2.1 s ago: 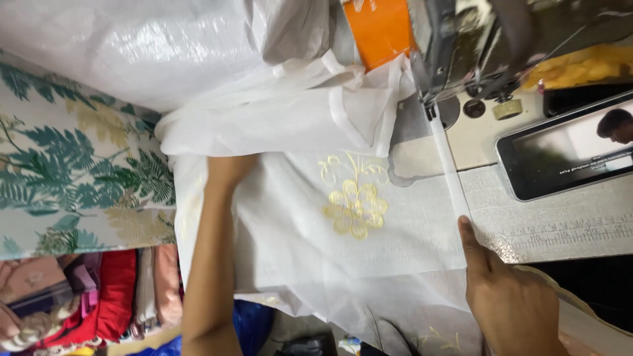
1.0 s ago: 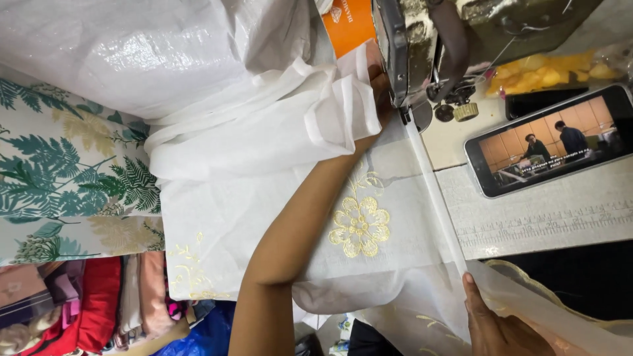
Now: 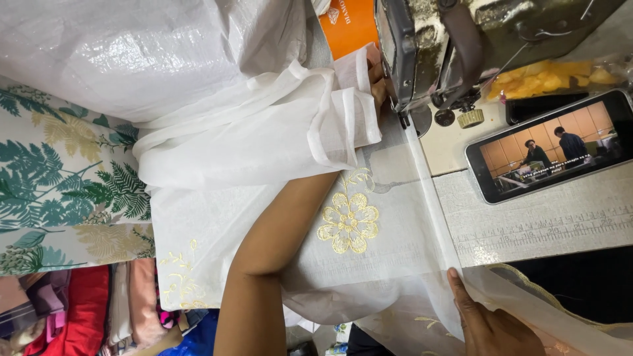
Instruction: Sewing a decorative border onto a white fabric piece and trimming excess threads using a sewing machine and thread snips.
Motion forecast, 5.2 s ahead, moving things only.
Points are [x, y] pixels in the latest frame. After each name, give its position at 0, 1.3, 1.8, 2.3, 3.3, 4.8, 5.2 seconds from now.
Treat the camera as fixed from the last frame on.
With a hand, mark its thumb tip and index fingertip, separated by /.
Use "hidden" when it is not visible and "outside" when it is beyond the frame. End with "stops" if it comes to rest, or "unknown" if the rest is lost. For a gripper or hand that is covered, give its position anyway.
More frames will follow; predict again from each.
sheer white embroidered fabric: [326, 198] [318, 192] [316, 186] [305, 193] [302, 210] [307, 198] [304, 200]
left hand: [377, 75]/[376, 66] [368, 55]/[372, 58] [362, 49]/[365, 38] [353, 201]/[346, 160] [234, 201]/[250, 189] [411, 203]/[438, 190] [418, 224]/[446, 221]
right hand: [463, 309]/[455, 275] [471, 281]/[440, 243] [461, 265]/[430, 222] [462, 262]/[432, 208] [426, 331]/[449, 275] [477, 324]/[467, 299] [479, 339]/[466, 301]

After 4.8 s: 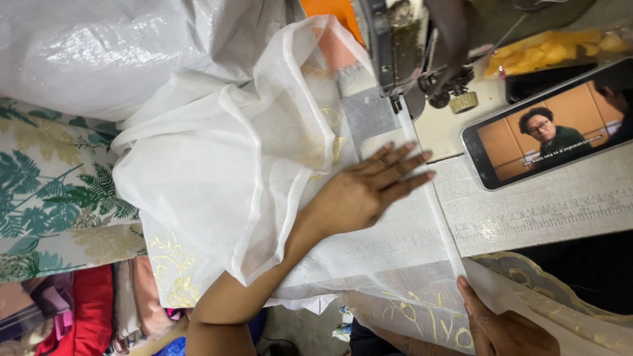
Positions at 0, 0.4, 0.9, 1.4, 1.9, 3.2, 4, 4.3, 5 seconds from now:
left hand: [404, 189]/[431, 174] [412, 210]/[440, 206] [419, 216]/[442, 214] [430, 253]/[448, 248] [429, 255]/[443, 253] [410, 204]/[417, 178] [406, 195]/[415, 170] [402, 186]/[411, 162] [381, 194]/[384, 165]
right hand: [475, 307]/[465, 283] [478, 320]/[464, 284] [479, 318]/[464, 287] [470, 308]/[464, 281] [454, 257]/[442, 255] [449, 276]/[440, 270] [440, 266]/[429, 261] [437, 253]/[425, 248] [437, 228]/[422, 225]

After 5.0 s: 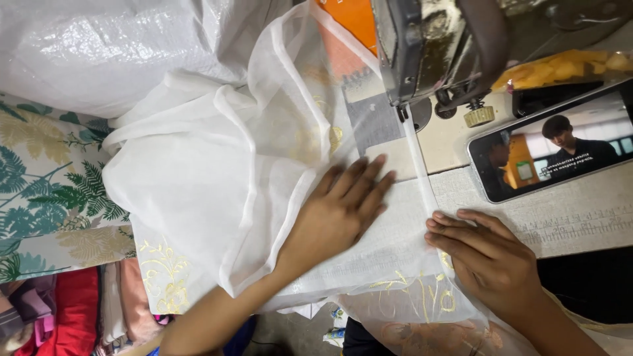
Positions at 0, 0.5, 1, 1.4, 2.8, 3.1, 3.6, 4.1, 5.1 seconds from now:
sheer white embroidered fabric: [292, 188] [308, 193] [314, 194] [312, 191] [308, 190] [305, 198] [301, 201] [303, 195] [292, 219]
left hand: [386, 203]/[390, 174] [298, 246]/[297, 237] [290, 189]/[282, 180] [282, 124]/[273, 118] [285, 40]/outside [215, 220]/[217, 216] [229, 229]/[182, 231] [208, 155]/[169, 125] [364, 143]/[357, 127]
right hand: [442, 239]/[427, 236] [443, 221]/[426, 219] [443, 206]/[424, 204] [441, 197]/[421, 196] [436, 173]/[412, 173] [435, 185]/[412, 178] [459, 301]/[454, 255] [431, 317]/[438, 283] [468, 327]/[474, 316]

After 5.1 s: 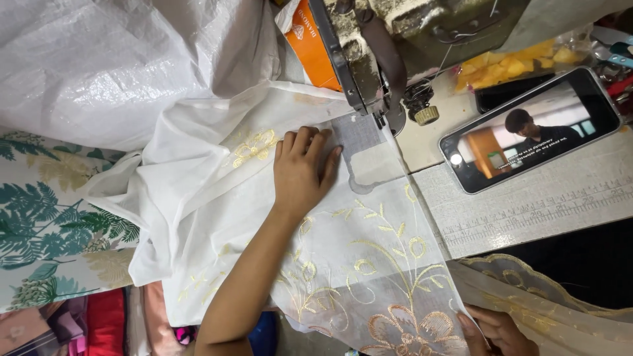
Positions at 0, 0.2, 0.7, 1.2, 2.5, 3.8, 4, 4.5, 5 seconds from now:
sheer white embroidered fabric: [282, 222] [276, 225] [280, 218] [287, 211] [279, 206] stops
left hand: [337, 148]/[330, 135] [345, 157]/[341, 142] [383, 199]/[393, 153] [394, 251]/[417, 209] [416, 282]/[423, 282] [384, 258]/[405, 205] [384, 257]/[404, 203] [379, 248]/[399, 194] [374, 235]/[394, 181]
right hand: [460, 316]/[465, 305] [470, 341]/[459, 307] [450, 332]/[458, 334] [455, 317]/[457, 320] [437, 274]/[413, 250] [430, 272]/[421, 265] [428, 270]/[419, 263] [421, 256]/[412, 252] [415, 244]/[405, 240]

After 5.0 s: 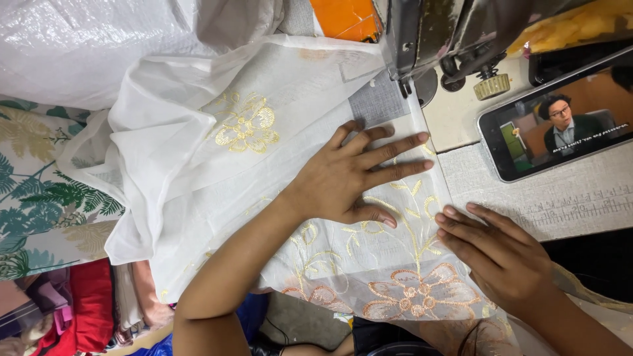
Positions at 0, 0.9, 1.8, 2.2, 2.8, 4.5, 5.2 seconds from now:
sheer white embroidered fabric: [287, 183] [303, 196] [304, 194] [308, 190] [308, 186] [302, 214] [291, 219]
left hand: [399, 227]/[429, 164] [388, 202]/[417, 134] [381, 168]/[394, 112] [381, 150]/[387, 91] [378, 133]/[379, 74] [238, 179]/[234, 187] [260, 158]/[241, 150]
right hand: [449, 240]/[436, 234] [446, 222]/[429, 210] [435, 189]/[416, 180] [436, 173]/[415, 169] [435, 160]/[410, 155] unknown

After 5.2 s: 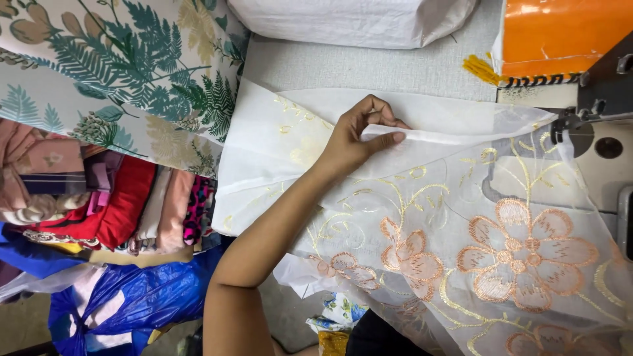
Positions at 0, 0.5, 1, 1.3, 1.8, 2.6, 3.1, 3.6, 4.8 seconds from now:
sheer white embroidered fabric: [405, 208] [416, 222] [405, 216] [409, 213] [412, 213] [411, 214] [408, 215] [406, 214] [401, 198]
light blue thread snips: hidden [556, 220] [491, 167] [485, 165] [482, 165] [492, 173] [469, 184] [469, 184] [509, 208]
left hand: [405, 141]/[390, 127] [437, 179]/[444, 175] [424, 130]/[416, 135] [426, 127]/[419, 134] [429, 137]/[424, 142] [431, 144]/[426, 151] [439, 160]/[432, 143] [438, 160]/[431, 142] [400, 166]/[453, 135]

